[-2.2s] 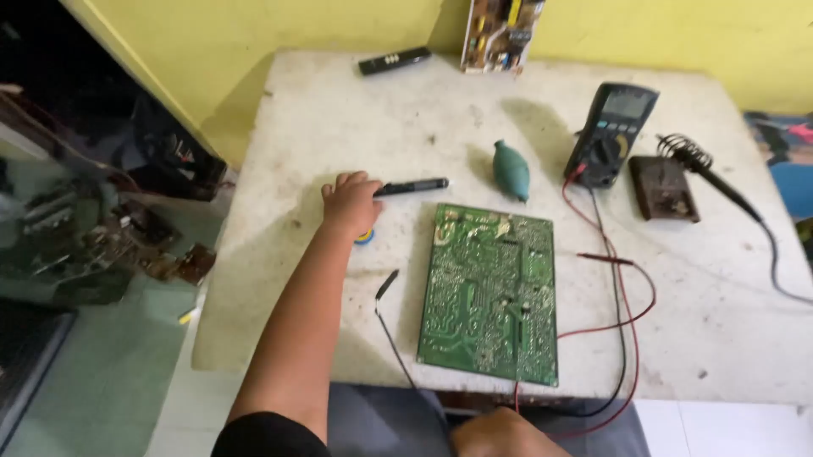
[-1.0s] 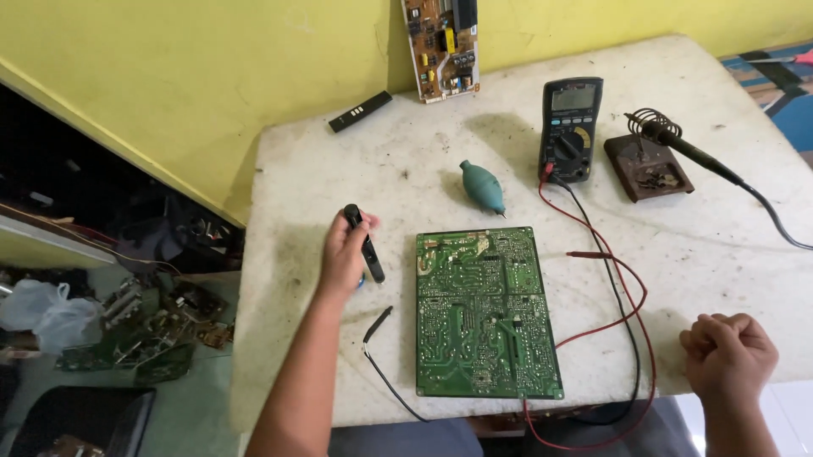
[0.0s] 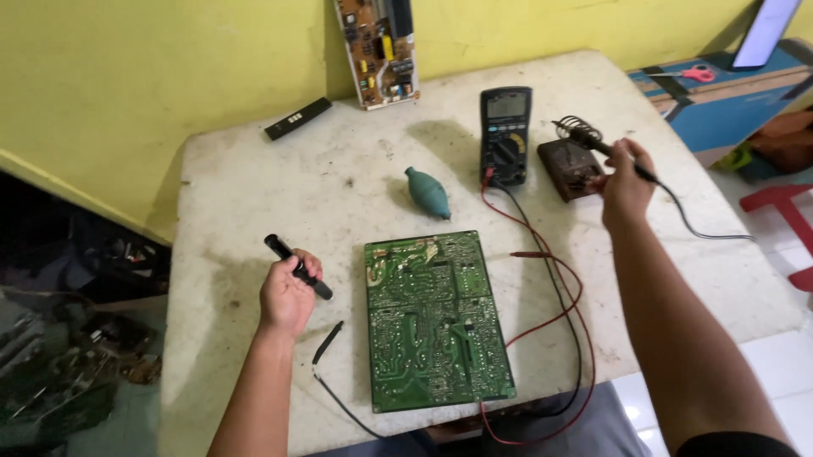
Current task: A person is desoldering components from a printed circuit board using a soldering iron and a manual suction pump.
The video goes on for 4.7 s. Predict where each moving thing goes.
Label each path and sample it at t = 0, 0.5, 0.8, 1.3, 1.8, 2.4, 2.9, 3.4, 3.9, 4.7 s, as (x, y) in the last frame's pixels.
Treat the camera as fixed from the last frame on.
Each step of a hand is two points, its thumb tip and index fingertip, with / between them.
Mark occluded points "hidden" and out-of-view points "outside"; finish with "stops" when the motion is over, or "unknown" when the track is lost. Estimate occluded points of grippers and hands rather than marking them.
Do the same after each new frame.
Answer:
black desoldering pump: (299, 267) (288, 269) (262, 287) (299, 397) (377, 400) (400, 388) (414, 370) (416, 371) (417, 370) (262, 424)
black soldering iron: (611, 151) (645, 152) (717, 218) (579, 348) (574, 342) (589, 362) stops
left hand: (290, 255)/(306, 264) (298, 263)/(300, 267) (275, 282)/(277, 283) (299, 400)/(304, 381) (383, 401)/(387, 388) (411, 388)/(412, 375) (427, 366)/(425, 359) (428, 367)/(426, 360) (431, 367)/(429, 360) outside
right hand: (616, 141)/(626, 141) (636, 143)/(639, 145) (751, 230)/(765, 224) (600, 359)/(599, 351) (597, 342)/(573, 333) (583, 367)/(590, 356) (584, 362)/(596, 359) (574, 359)/(589, 358) (574, 358)/(588, 356) (586, 357)/(592, 353)

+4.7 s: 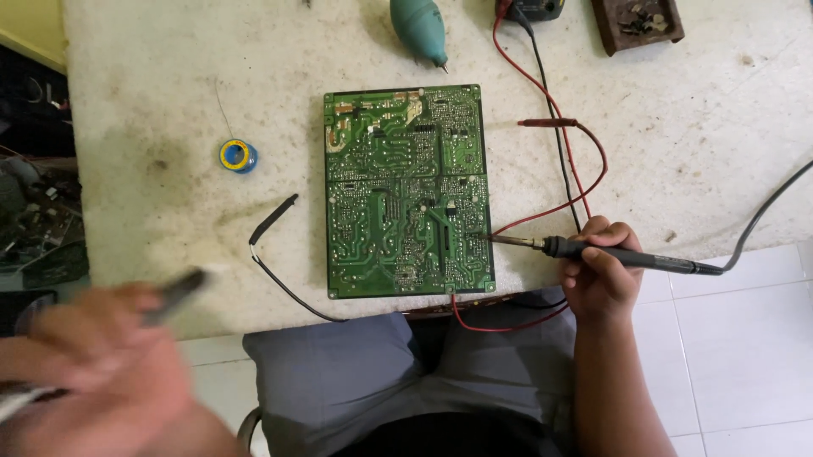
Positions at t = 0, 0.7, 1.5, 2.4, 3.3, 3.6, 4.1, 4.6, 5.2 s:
black desoldering pump: (150, 312) (151, 292) (126, 287) (368, 253) (398, 242) (327, 275) (88, 348) (140, 315) (103, 328)
left hand: (35, 408)/(93, 381) (78, 326)/(172, 289) (138, 269)/(133, 271) (384, 256)/(365, 243) (416, 241)/(397, 236) (348, 279)/(323, 268) outside/(107, 349) (114, 320)/(138, 320) (131, 314)/(123, 310)

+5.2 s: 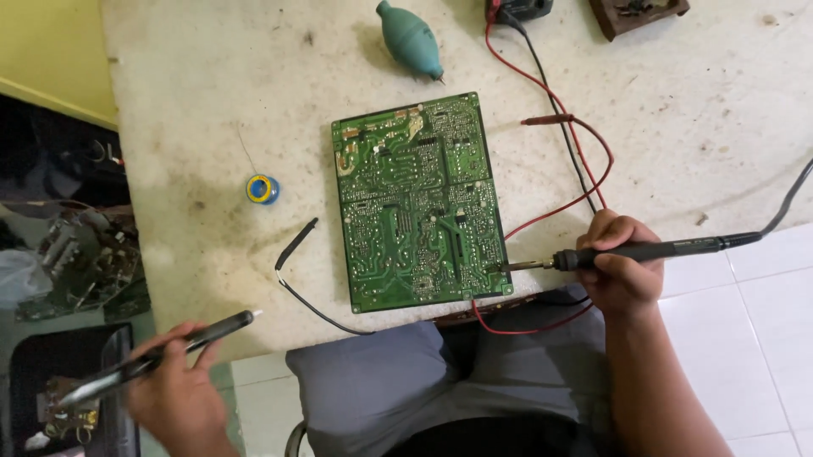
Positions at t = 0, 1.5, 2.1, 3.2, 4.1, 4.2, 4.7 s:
black desoldering pump: (158, 357) (398, 281) (352, 297) (187, 347) (159, 363) (159, 360) (158, 373)
black soldering iron: (617, 254) (618, 252) (620, 251) (617, 250) (618, 247) (617, 246) (604, 233)
left hand: (180, 342)/(172, 340) (413, 283)/(409, 272) (353, 301)/(353, 288) (138, 380)/(201, 336) (158, 349)/(167, 347) (164, 342)/(173, 346) (145, 395)/(146, 366)
right hand: (599, 258)/(602, 251) (589, 255)/(595, 251) (599, 256)/(604, 250) (606, 256)/(605, 248) (609, 252)/(604, 243) (608, 251)/(604, 242) (582, 235)/(594, 227)

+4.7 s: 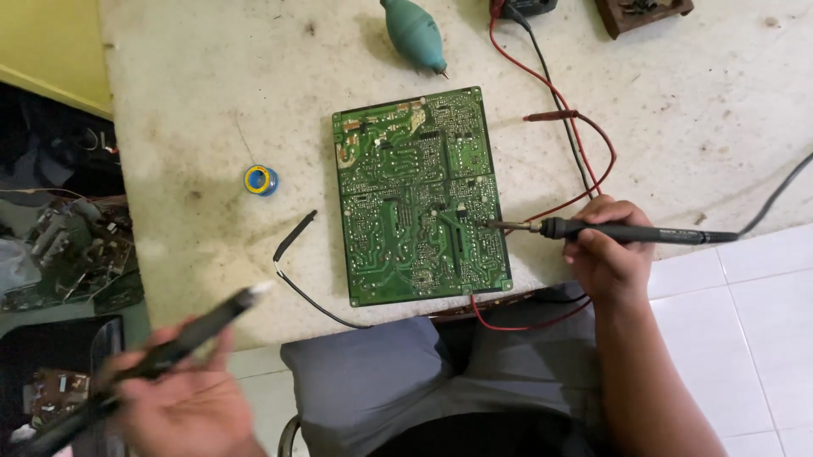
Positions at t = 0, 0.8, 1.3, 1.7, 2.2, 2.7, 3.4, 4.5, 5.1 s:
black desoldering pump: (150, 366) (379, 252) (389, 247) (251, 311) (141, 374) (199, 328) (157, 358) (412, 307) (430, 298)
black soldering iron: (602, 232) (601, 237) (601, 236) (608, 233) (608, 232) (612, 232) (625, 257) (643, 258) (644, 258)
left hand: (136, 387)/(138, 358) (388, 250)/(387, 241) (397, 246)/(397, 239) (274, 309)/(262, 291) (82, 451)/(165, 371) (169, 341)/(220, 322) (163, 339)/(187, 344) (416, 309)/(414, 297) (433, 301)/(432, 289)
right hand: (581, 234)/(593, 226) (570, 236)/(588, 233) (570, 235)/(589, 233) (586, 233)/(596, 227) (593, 232)/(601, 225) (596, 232)/(603, 225) (619, 260)/(610, 247) (612, 263)/(619, 257) (611, 260)/(620, 257)

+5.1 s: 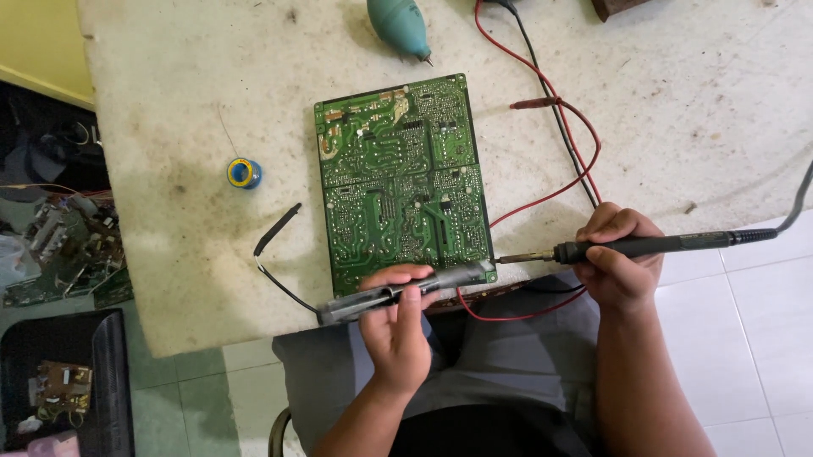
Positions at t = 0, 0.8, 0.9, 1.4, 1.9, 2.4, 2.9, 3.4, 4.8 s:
black desoldering pump: (404, 291) (138, 319) (153, 301) (189, 276) (192, 274) (199, 271) (191, 276) (259, 69) (265, 100)
black soldering iron: (624, 248) (711, 197) (766, 143) outside outside outside outside stops
left hand: (407, 293)/(406, 281) (123, 311)/(149, 325) (141, 295)/(149, 302) (186, 270)/(182, 273) (194, 271)/(189, 273) (203, 269)/(194, 270) (191, 270)/(181, 273) (260, 90)/(258, 51) (324, 215)/(315, 196)
right hand: (591, 250)/(599, 247) (714, 207)/(714, 189) (753, 145)/(771, 139) outside outside outside outside outside (478, 161)/(479, 157)

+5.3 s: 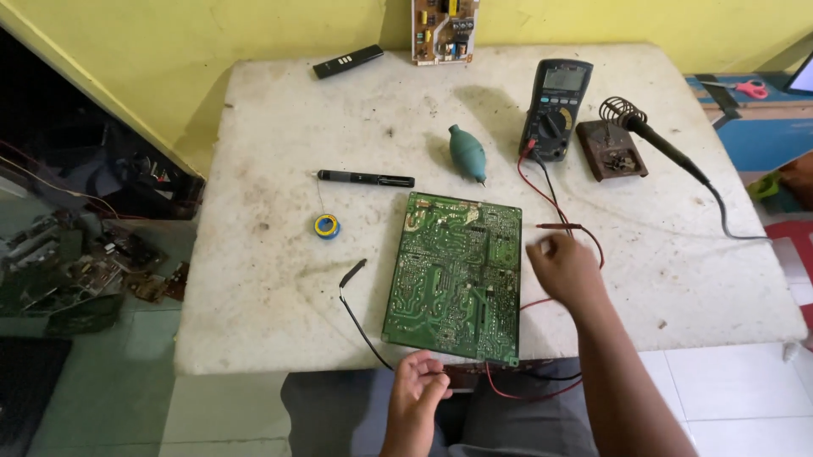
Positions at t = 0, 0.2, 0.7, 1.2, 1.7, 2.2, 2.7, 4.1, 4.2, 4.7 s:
green circuit board: (456, 277) (456, 273) (459, 279) (473, 280) (474, 254) stops
left hand: (444, 375)/(435, 357) (439, 359)/(432, 345) (430, 361)/(407, 329) (407, 294)/(378, 266) (414, 263)/(384, 244) (409, 274)/(385, 252) (385, 281)/(378, 254) (384, 282)/(387, 256) (384, 282)/(387, 257) (392, 294)/(386, 264)
right hand: (524, 242)/(534, 254) (492, 190)/(499, 186) (536, 209)/(544, 228) (557, 315)/(571, 298) (558, 280)/(558, 277) (565, 273)/(558, 279) (563, 272)/(556, 281) (562, 273)/(558, 283) (564, 273)/(558, 283) (577, 273)/(575, 281)

